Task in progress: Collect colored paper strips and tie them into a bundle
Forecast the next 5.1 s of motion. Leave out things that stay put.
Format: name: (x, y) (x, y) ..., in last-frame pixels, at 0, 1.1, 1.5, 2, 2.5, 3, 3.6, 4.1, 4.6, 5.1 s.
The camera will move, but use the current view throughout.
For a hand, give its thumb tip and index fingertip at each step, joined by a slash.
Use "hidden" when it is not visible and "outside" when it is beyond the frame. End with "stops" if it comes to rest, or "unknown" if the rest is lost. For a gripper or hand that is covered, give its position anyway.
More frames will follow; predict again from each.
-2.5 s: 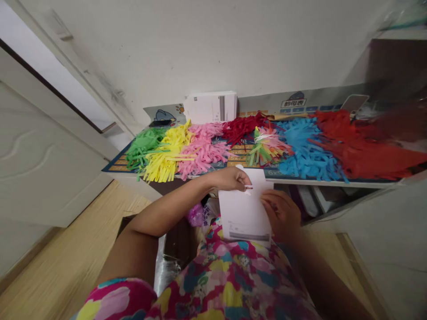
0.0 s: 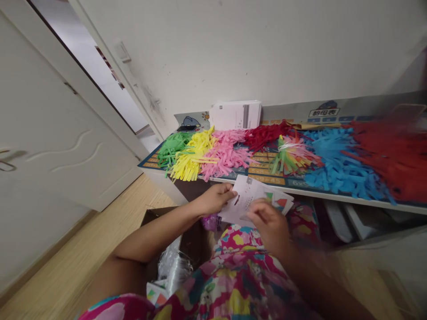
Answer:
white printed packaging card: (255, 201) (268, 202) (286, 256) (297, 257) (296, 251) (295, 247) (272, 253) (275, 247) (280, 244) (288, 247)
left hand: (242, 194)/(233, 198) (257, 203)/(249, 207) (272, 258)/(275, 265) (275, 275)/(288, 269) (290, 253)/(295, 260) (296, 242)/(299, 244) (286, 242)/(286, 247) (268, 248)/(266, 252) (275, 247)/(282, 243) (289, 246)/(293, 246)
right hand: (247, 213)/(249, 219) (255, 210)/(257, 217) (291, 259)/(271, 218) (290, 274)/(280, 222) (290, 256)/(279, 236) (293, 245)/(289, 239) (293, 246)/(284, 251) (279, 243)/(275, 238) (285, 245)/(283, 250) (292, 247)/(285, 249)

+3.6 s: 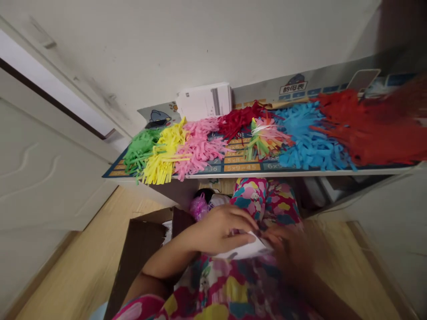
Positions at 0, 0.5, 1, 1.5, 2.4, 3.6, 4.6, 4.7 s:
white printed packaging card: (248, 247) (250, 241) (254, 237) (262, 238) hidden (288, 218) (288, 223) (304, 227)
left hand: (256, 239)/(258, 242) (241, 248)/(239, 252) (249, 243)/(255, 238) (261, 240)/(265, 239) (258, 235)/(258, 238) (271, 217)/(265, 193) (267, 216)/(277, 224) (267, 221)/(275, 227)
right hand: (269, 233)/(263, 238) (256, 234)/(252, 229) (260, 236)/(260, 240) (268, 236)/(262, 238) (266, 237)/(260, 231) unknown

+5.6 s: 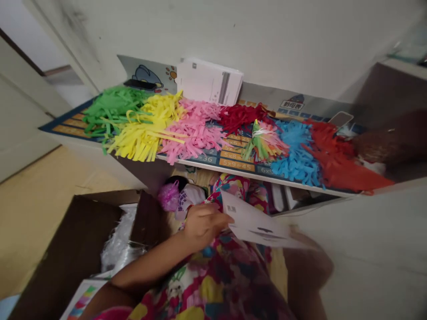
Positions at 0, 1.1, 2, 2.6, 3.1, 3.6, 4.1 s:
white printed packaging card: (259, 226) (231, 203) (230, 202) (224, 201) (223, 202) (220, 201) (220, 202)
left hand: (226, 226)/(233, 225) (218, 228)/(212, 233) (222, 230)/(215, 242) (221, 228)/(213, 241) (218, 228)/(208, 240) (222, 230)/(213, 221) (222, 233)/(216, 226)
right hand: (293, 242)/(288, 241) (238, 228)/(241, 239) (237, 226)/(245, 241) (233, 222)/(239, 230) (231, 224)/(237, 233) stops

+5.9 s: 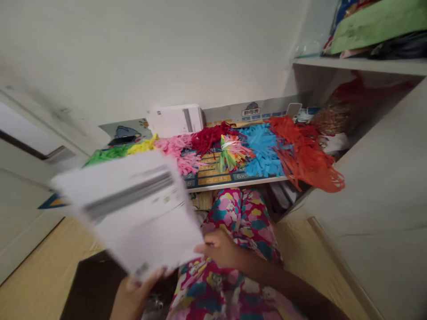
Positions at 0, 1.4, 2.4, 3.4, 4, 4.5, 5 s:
white printed packaging card: (133, 213) (240, 202) (232, 205) (231, 220) (221, 214) (218, 219) (231, 222)
left hand: (166, 262)/(162, 266) (231, 192)/(228, 185) (212, 189)/(215, 190) (211, 189)/(217, 195) (189, 194)/(191, 194) (183, 197)/(184, 198) (203, 199)/(203, 201)
right hand: (194, 249)/(212, 254) (271, 173)/(269, 167) (255, 180)/(259, 182) unknown

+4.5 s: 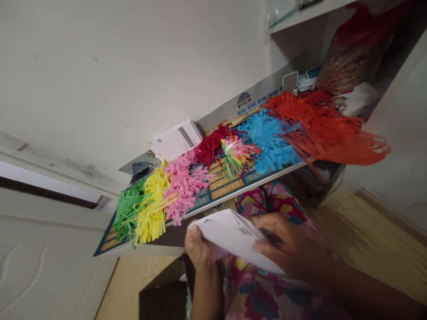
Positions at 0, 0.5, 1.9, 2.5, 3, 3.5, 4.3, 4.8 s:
white printed packaging card: (237, 238) (253, 237) hidden (245, 220) (269, 258) (260, 282) (247, 264) (234, 254)
tan paper sheet: hidden hidden (228, 119) (232, 107) (275, 209) (284, 255) (255, 228) (223, 227)
left hand: (195, 224)/(199, 222) (217, 219)/(219, 218) unknown
right hand: (254, 238)/(252, 229) (254, 206)/(260, 215) (233, 118)/(235, 119) (257, 100)/(250, 99) (300, 202)/(301, 203) (255, 235)/(241, 225) (257, 200)/(256, 202) (230, 211)/(229, 209)

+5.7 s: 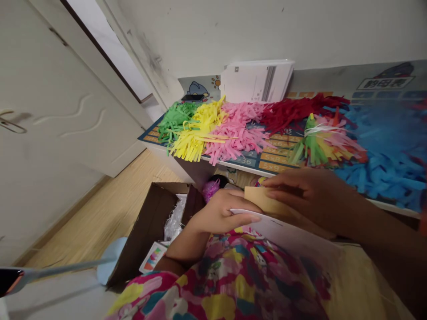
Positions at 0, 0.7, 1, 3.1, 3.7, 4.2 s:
white printed packaging card: (287, 240) (278, 236) (279, 234) (271, 222) (251, 205) (251, 194)
tan paper sheet: (280, 206) (264, 197) (267, 194) (295, 185) (272, 118) (260, 123)
left hand: (259, 220)/(262, 218) (249, 214)/(251, 210) (252, 209)/(253, 206) (241, 190)/(237, 186) (219, 175)/(217, 172) (224, 174)/(213, 160)
right hand: (270, 190)/(262, 188) (273, 193)/(262, 194) (273, 191)/(268, 192) (305, 207)/(300, 193) (278, 123)/(288, 112) (261, 180)/(254, 173)

